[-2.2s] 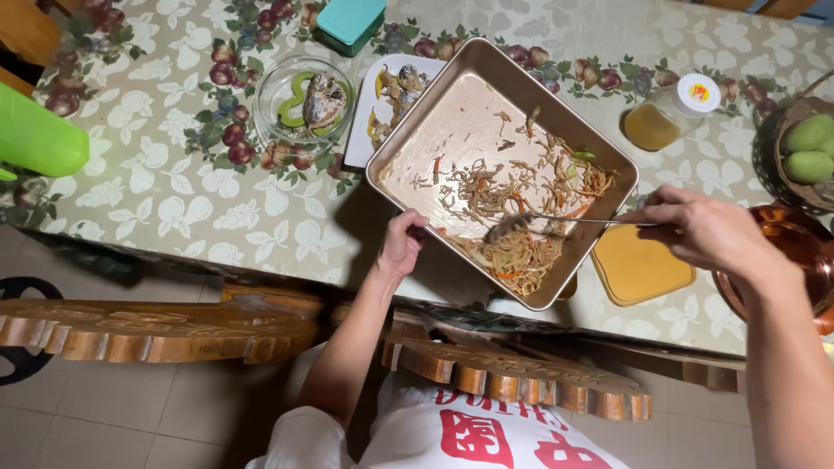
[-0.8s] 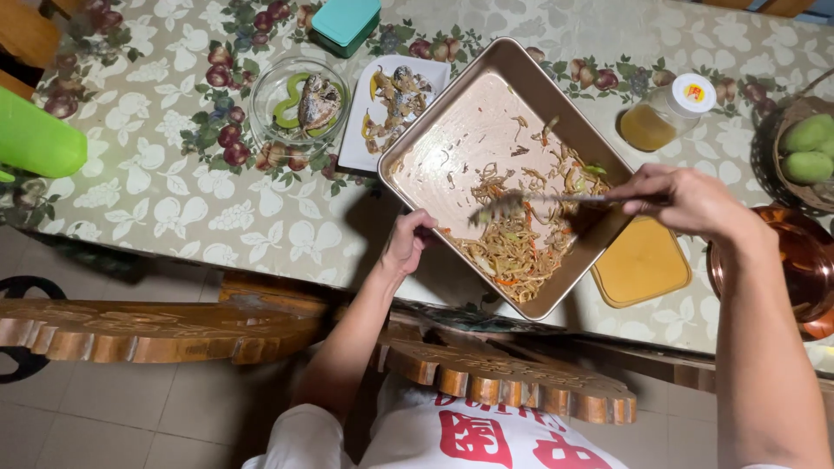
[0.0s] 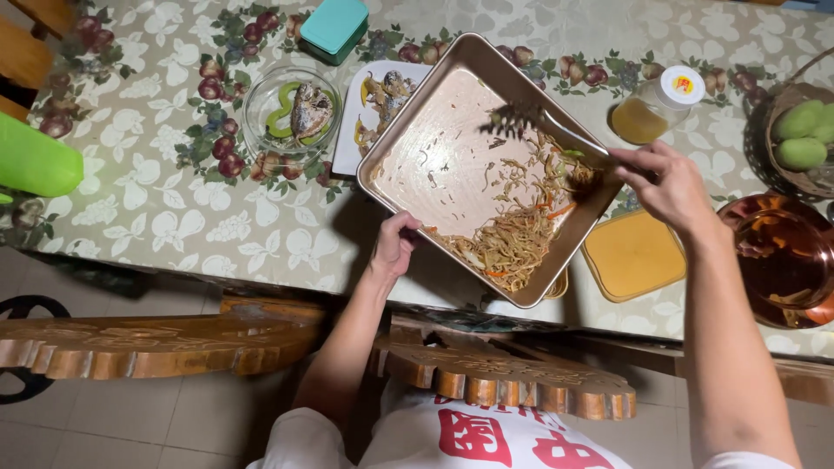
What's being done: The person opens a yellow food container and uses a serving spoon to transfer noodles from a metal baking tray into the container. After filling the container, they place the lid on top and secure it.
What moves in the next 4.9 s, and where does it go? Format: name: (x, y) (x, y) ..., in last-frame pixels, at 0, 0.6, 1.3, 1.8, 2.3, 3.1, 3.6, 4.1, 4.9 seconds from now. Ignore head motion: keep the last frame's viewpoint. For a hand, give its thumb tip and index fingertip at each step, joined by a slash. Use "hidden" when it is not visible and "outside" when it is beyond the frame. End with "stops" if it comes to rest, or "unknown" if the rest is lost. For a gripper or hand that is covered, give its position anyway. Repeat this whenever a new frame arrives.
metal baking tray: (490, 169) (479, 166) (476, 153) (480, 125) (472, 125) (478, 134) (477, 129) (486, 137) (489, 142)
metal pasta serving spoon: (573, 135) (572, 204) (560, 151) (579, 171) (565, 207) (587, 195) (584, 206) (580, 194) (576, 201)
left hand: (410, 225)/(411, 227) (407, 227)/(406, 230) (415, 220)/(416, 214) (430, 204)/(427, 195) (423, 200)/(424, 193) (412, 212)/(409, 214) stops
right hand: (617, 173)/(610, 152) (623, 227)/(611, 208) (594, 204)/(583, 184) (576, 228)/(578, 209) (573, 270)/(579, 245) (602, 258)/(605, 231) (595, 241)/(596, 225) (601, 237)/(593, 213) (629, 237)/(615, 216)

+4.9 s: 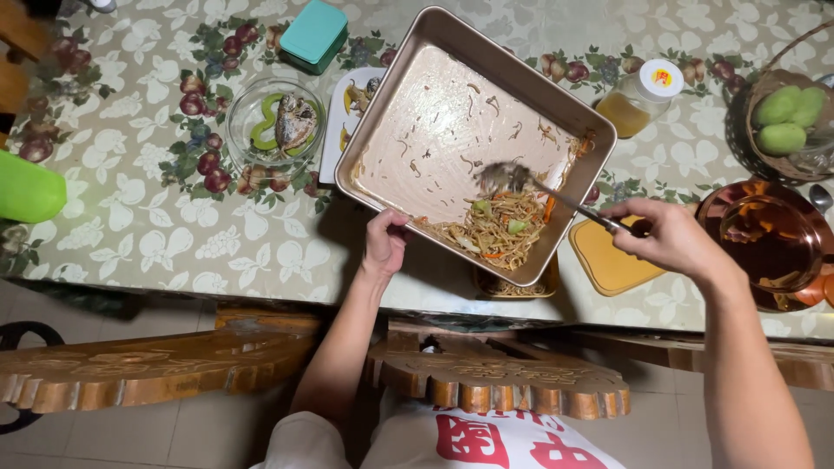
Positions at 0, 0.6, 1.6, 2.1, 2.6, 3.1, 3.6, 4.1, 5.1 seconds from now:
metal baking tray: (474, 146) (464, 136) (477, 153) (459, 155) (425, 147) (399, 149) (394, 151) (395, 149) (385, 148)
metal pasta serving spoon: (563, 199) (568, 198) (526, 222) (545, 210) (567, 206) (594, 241) (566, 276) (561, 265) (569, 279)
left hand: (401, 222)/(395, 225) (398, 190)/(395, 190) (416, 206)/(415, 208) (396, 214)/(396, 215) (376, 213)/(377, 212) (354, 218)/(356, 217) (351, 224)/(351, 222) (352, 223)/(352, 219) (345, 226)/(344, 225)
right hand: (617, 233)/(602, 212) (616, 220)/(609, 207) (576, 234)/(561, 232) (591, 224)/(579, 221) (615, 222)/(599, 212) (642, 265)/(625, 254) (596, 292)/(588, 282) (595, 285)/(589, 274) (607, 300)/(596, 286)

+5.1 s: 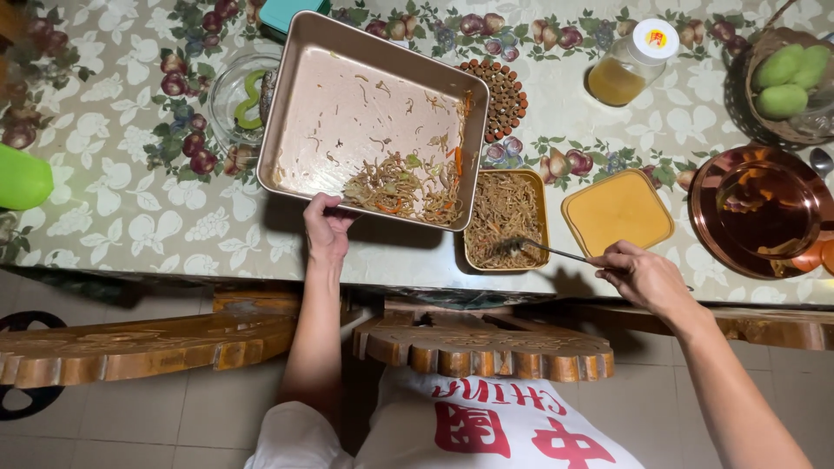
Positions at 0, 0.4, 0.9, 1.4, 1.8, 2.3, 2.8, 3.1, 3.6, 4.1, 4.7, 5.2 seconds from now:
metal baking tray: (373, 122) (369, 124) (372, 122) (419, 116) (472, 118) (470, 109) (473, 111) (466, 107) (461, 108) (458, 106) (437, 89) (443, 88)
metal pasta serving spoon: (563, 254) (575, 238) (568, 227) (534, 176) (480, 148) (546, 201) (520, 129) (547, 166) (564, 164) (580, 160) (544, 173) (526, 185)
left hand: (335, 204)/(334, 203) (333, 205)/(330, 206) (336, 205)/(335, 197) (366, 200)/(369, 190) (397, 178)/(401, 171) (401, 165)/(402, 157) (397, 170)/(396, 170) (390, 170)/(388, 171) (385, 173)/(381, 175) (384, 169)/(380, 172) (383, 132)/(380, 134) (393, 141)/(395, 137)
right hand: (601, 274)/(591, 260) (614, 266)/(606, 252) (591, 253)/(588, 245) (565, 211)/(561, 193) (513, 175)/(509, 159) (571, 213)/(566, 203) (555, 156)/(551, 140) (587, 178)/(578, 165) (602, 178)/(593, 165) (621, 175)/(613, 163) (598, 175)/(590, 175) (561, 190)/(560, 201)

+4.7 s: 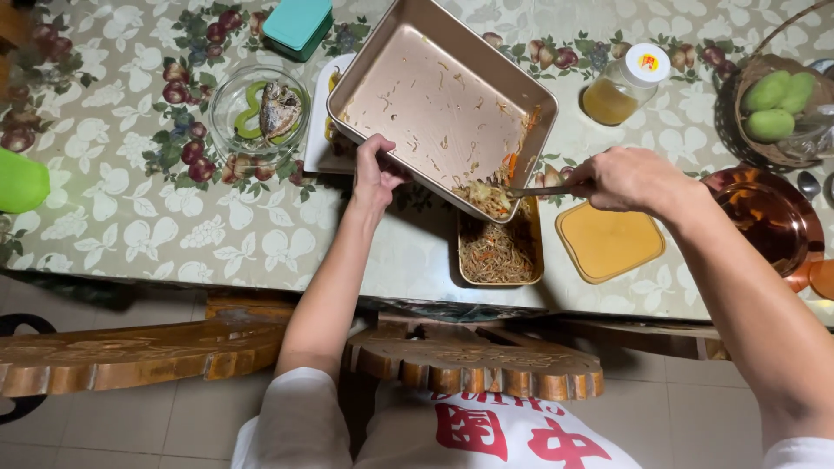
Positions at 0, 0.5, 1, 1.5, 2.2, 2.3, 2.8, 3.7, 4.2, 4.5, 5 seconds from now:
metal baking tray: (443, 107) (447, 105) (447, 123) (427, 128) (383, 136) (386, 137) (383, 140) (381, 141) (381, 135) (408, 125) (415, 114)
metal pasta serving spoon: (547, 190) (529, 201) (539, 194) (553, 188) (565, 244) (565, 244) (567, 245) (546, 249) (571, 238) (526, 161) (522, 142)
left hand: (389, 148)/(386, 149) (398, 155)/(398, 151) (392, 181)/(393, 174) (371, 192)/(367, 194) (338, 205)/(337, 200) (340, 205)/(339, 199) (338, 211)/(338, 204) (337, 215)/(336, 210) (339, 214)/(338, 208) (357, 209)/(358, 201) (372, 203)/(371, 192)
right hand: (600, 193)/(592, 192) (564, 207)/(562, 217) (570, 202)/(564, 198) (592, 201)/(576, 195) (592, 267)/(586, 257) (586, 268)/(581, 255) (586, 277)/(583, 260) (568, 277)/(564, 263) (590, 271)/(590, 255) (558, 225)/(548, 193) (538, 201)/(534, 174)

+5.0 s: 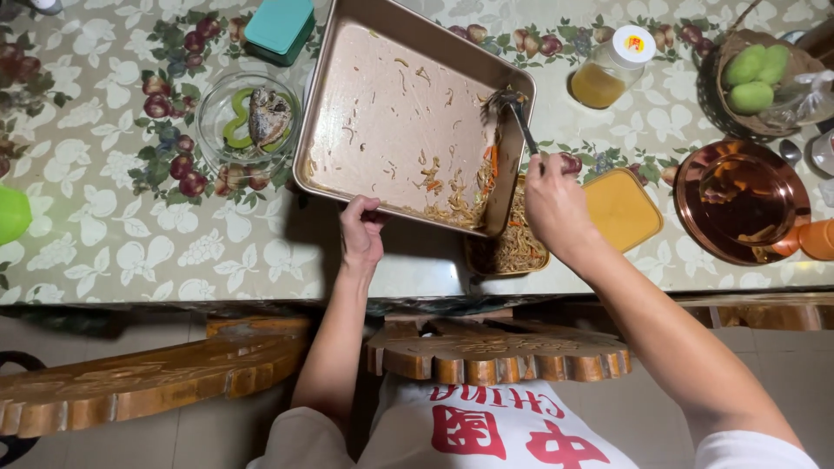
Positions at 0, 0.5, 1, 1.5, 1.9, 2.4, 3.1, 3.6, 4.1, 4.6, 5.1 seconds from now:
metal baking tray: (413, 112) (418, 105) (428, 107) (427, 111) (437, 115) (436, 112) (457, 105) (472, 109) (462, 106) stops
metal pasta serving spoon: (525, 133) (512, 179) (526, 130) (545, 170) (557, 138) (552, 164) (555, 176) (495, 158) (568, 139) (577, 140) (587, 137)
left hand: (376, 204)/(373, 193) (386, 204)/(381, 193) (397, 211)/(390, 199) (388, 206)/(384, 196) (388, 206)/(386, 198) (369, 184)/(365, 187) (380, 154)/(379, 157) (390, 156)/(394, 153) (385, 151)/(378, 157) (385, 147)/(380, 153) (385, 140)/(380, 146)
right hand: (545, 191)/(538, 165) (514, 216)/(519, 196) (520, 191)/(526, 169) (549, 203)/(555, 192) (566, 182)/(567, 158) (596, 180)/(589, 165) (581, 174)/(564, 167) (530, 171)/(522, 168) (609, 141)/(590, 133) (614, 142)/(597, 135) (624, 143)/(604, 132)

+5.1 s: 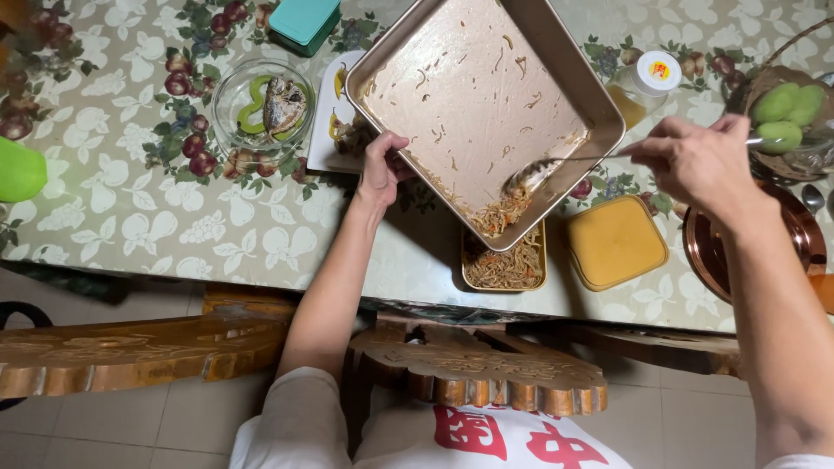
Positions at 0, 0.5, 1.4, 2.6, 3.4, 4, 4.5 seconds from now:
metal baking tray: (482, 108) (484, 101) (470, 112) (397, 105) (373, 106) (360, 117) (354, 121)
metal pasta serving spoon: (610, 156) (586, 160) (555, 181) (581, 229) (552, 267) (545, 240) (559, 264)
left hand: (402, 142)/(396, 148) (412, 125)/(410, 127) (409, 131)/(411, 135) (353, 157)/(354, 160) (335, 176)/(331, 172) (322, 189)/(319, 182) (319, 195)/(316, 190)
right hand: (648, 166)/(628, 153) (627, 168)/(597, 156) (589, 165)/(571, 173) (613, 229)/(604, 229) (582, 302)/(573, 286) (568, 262)/(558, 250) (581, 297)/(575, 281)

